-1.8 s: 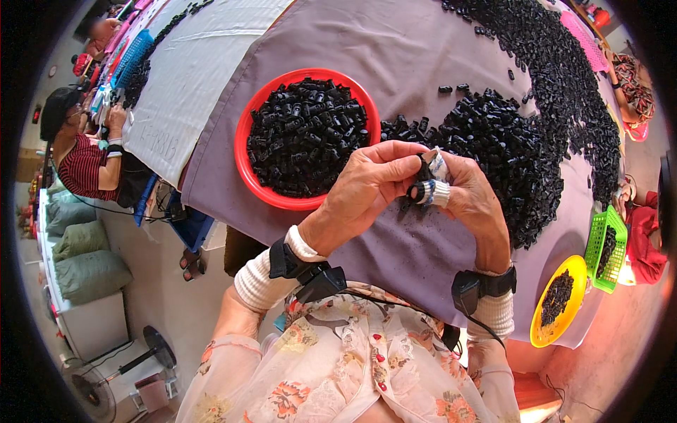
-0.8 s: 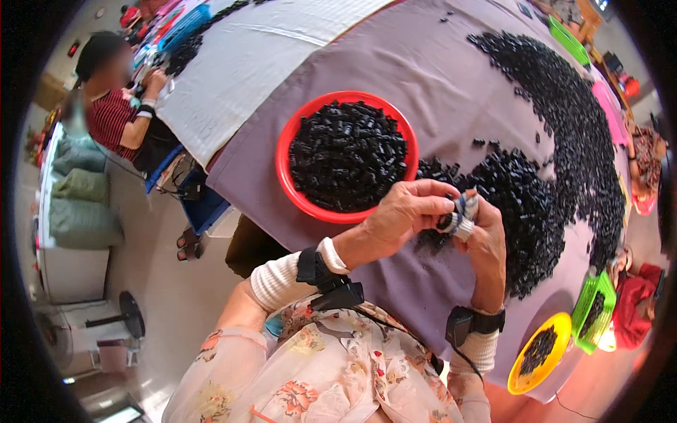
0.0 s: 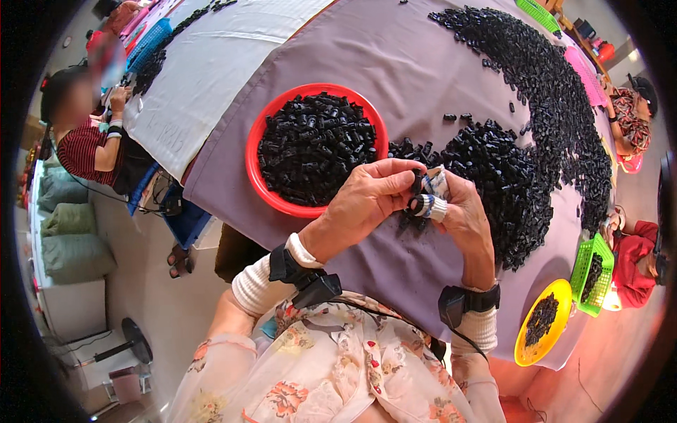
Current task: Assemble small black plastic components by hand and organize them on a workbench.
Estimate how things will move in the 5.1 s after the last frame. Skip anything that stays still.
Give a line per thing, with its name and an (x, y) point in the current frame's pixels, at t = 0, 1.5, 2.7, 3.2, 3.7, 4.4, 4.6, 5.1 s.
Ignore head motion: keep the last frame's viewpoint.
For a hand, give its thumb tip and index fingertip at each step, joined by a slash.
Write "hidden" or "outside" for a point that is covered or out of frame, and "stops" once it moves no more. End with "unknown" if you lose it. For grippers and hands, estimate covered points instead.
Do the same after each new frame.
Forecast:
small trimming knife: (434, 176) (467, 171) (458, 180) (448, 190) (451, 186) (441, 191) (440, 191) (435, 191)
small black plastic component: hidden hidden (414, 179) (424, 193) (425, 189) stops
left hand: (404, 171)/(421, 165) (318, 122)/(316, 109) (405, 170)/(412, 171) (416, 179)/(423, 184) (412, 184)/(426, 180) (407, 179)/(422, 169) (409, 182)/(423, 171) (417, 185)/(423, 175)
right hand: (413, 201)/(419, 190) (450, 186)/(448, 183) (436, 199)/(441, 197) (435, 208)/(437, 179) (435, 196)/(439, 180) (422, 206)/(429, 185) stops

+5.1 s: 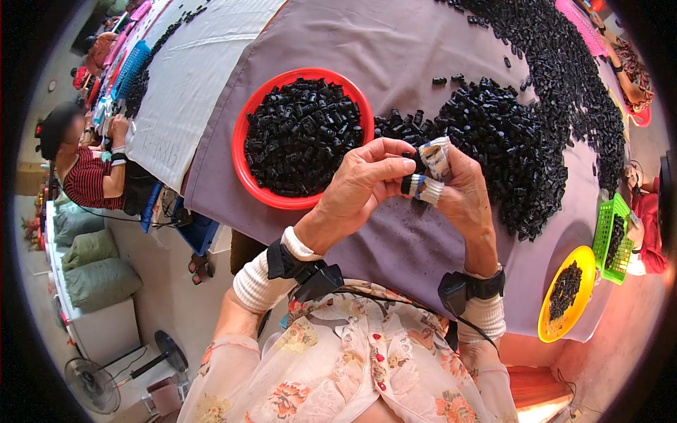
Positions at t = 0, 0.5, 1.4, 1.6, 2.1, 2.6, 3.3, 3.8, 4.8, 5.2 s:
right hand: (411, 182)/(417, 159) (411, 182)/(418, 158) (413, 177)/(422, 153) (411, 177)/(421, 153) (413, 178)/(422, 160) (409, 186)/(414, 173) stops

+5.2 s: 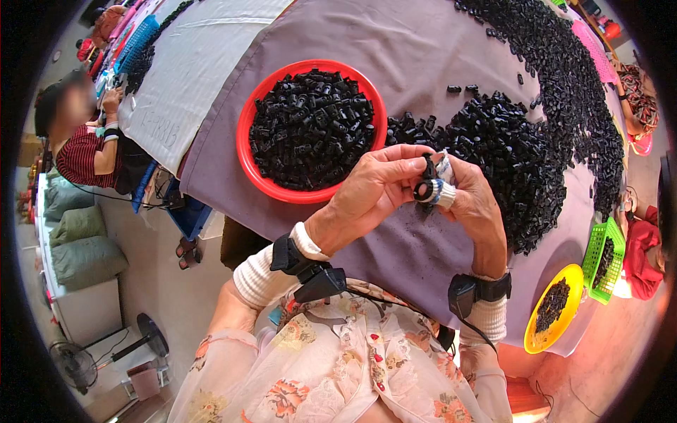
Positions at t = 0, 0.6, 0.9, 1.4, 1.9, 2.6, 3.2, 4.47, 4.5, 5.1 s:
small trimming knife: (438, 161) (445, 156) (446, 160) (445, 167) (455, 167) (490, 169) (478, 169) (459, 137) (459, 137) (462, 149)
small black plastic component: (428, 165) (427, 160) (416, 154) (391, 148) hidden hidden hidden hidden hidden hidden
small black plastic component: hidden hidden hidden hidden hidden hidden (427, 186) (436, 121) (437, 121) (433, 136)
left hand: (414, 159)/(427, 149) (413, 154)/(426, 143) (398, 149)/(412, 139) (379, 140)/(385, 132) (318, 110)/(320, 106) (429, 188)/(420, 180) (423, 186)/(421, 175) (418, 115)/(433, 111) (417, 114)/(433, 112) (412, 115)/(433, 121)
right hand: (417, 186)/(421, 177) (423, 178)/(426, 176) (425, 180)/(427, 176) (427, 184)/(435, 186) (437, 184)/(439, 184) (472, 182)/(476, 186) (460, 183)/(462, 186) (438, 151)/(444, 134) (438, 152)/(445, 136) (438, 161)/(447, 147)

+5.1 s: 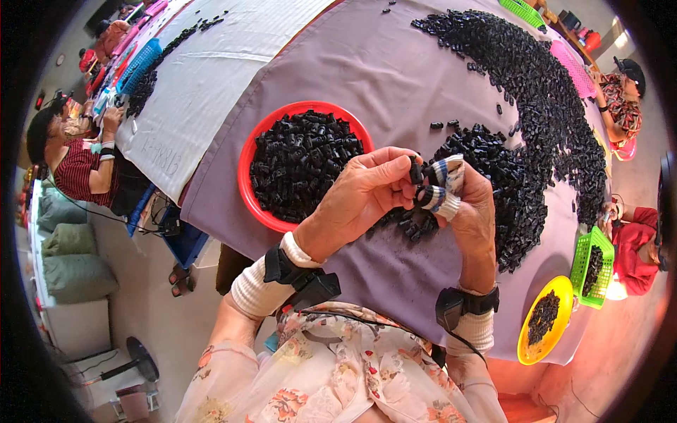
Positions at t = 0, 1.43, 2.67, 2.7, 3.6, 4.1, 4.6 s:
small trimming knife: (441, 181) (428, 183) (423, 182) (423, 182) (418, 188) (426, 181) (420, 185)
small black plastic component: (416, 171) (410, 181) (411, 185) stops
left hand: (398, 155)/(415, 159) (401, 171)/(419, 169) (399, 176)/(415, 167) (400, 177)/(414, 167) (399, 183)/(413, 176) stops
right hand: (421, 193)/(428, 180) (413, 200)/(421, 178) (406, 208)/(416, 196) (406, 207)/(416, 195) (403, 211)/(409, 202) (407, 204)/(410, 199) (402, 209)/(409, 203)

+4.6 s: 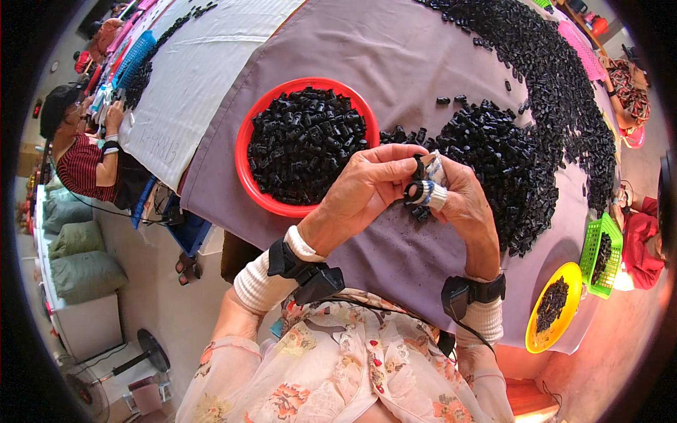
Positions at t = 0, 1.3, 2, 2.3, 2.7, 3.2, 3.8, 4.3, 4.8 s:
small trimming knife: (427, 163) (440, 160) (428, 177) (429, 177) (435, 173) (433, 169) (428, 171) (430, 172) (436, 164)
left hand: (405, 160)/(421, 150) (404, 162)/(418, 152) (411, 174)/(416, 159) (409, 169)/(418, 161) (407, 167)/(421, 154) (407, 166)/(421, 158) (408, 168)/(422, 160) (412, 170)/(425, 163) (407, 164)/(423, 155)
right hand: (408, 189)/(415, 182) (418, 188)/(421, 161) (410, 199)/(419, 167) (411, 198)/(423, 168) (415, 188)/(429, 160) (414, 197)/(420, 182) (413, 199)/(417, 186) (415, 197)/(420, 189) (419, 187)/(416, 181)

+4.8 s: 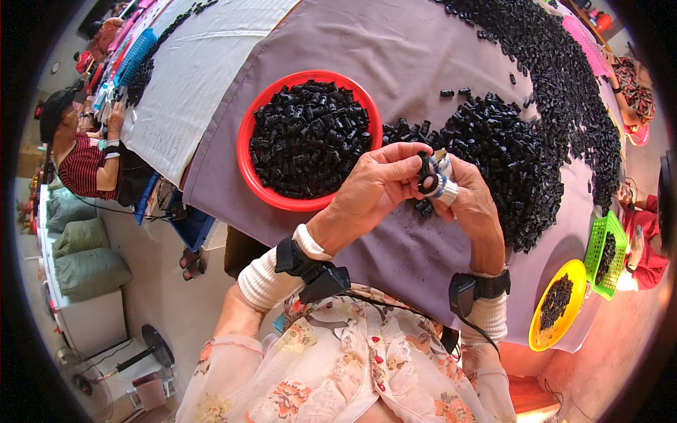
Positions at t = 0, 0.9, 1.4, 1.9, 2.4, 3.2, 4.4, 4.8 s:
small trimming knife: (439, 158) (473, 161) (471, 167) (451, 165) (431, 152) (445, 154) stops
small black plastic component: hidden hidden hidden (406, 159) (410, 155) (420, 159) (426, 162) (429, 165)
left hand: (410, 157)/(426, 148) (381, 166)/(382, 158) (429, 223)/(427, 213) (403, 165)/(406, 159) (395, 151)/(414, 148) (406, 154)/(418, 149) (406, 153)/(417, 147) (412, 158)/(420, 150)
right hand: (422, 180)/(419, 174) (466, 169)/(461, 173) (459, 181)/(458, 172) (444, 184)/(441, 175) (416, 168)/(414, 156) (428, 173)/(431, 156) (418, 179)/(425, 159) (423, 181)/(427, 161)

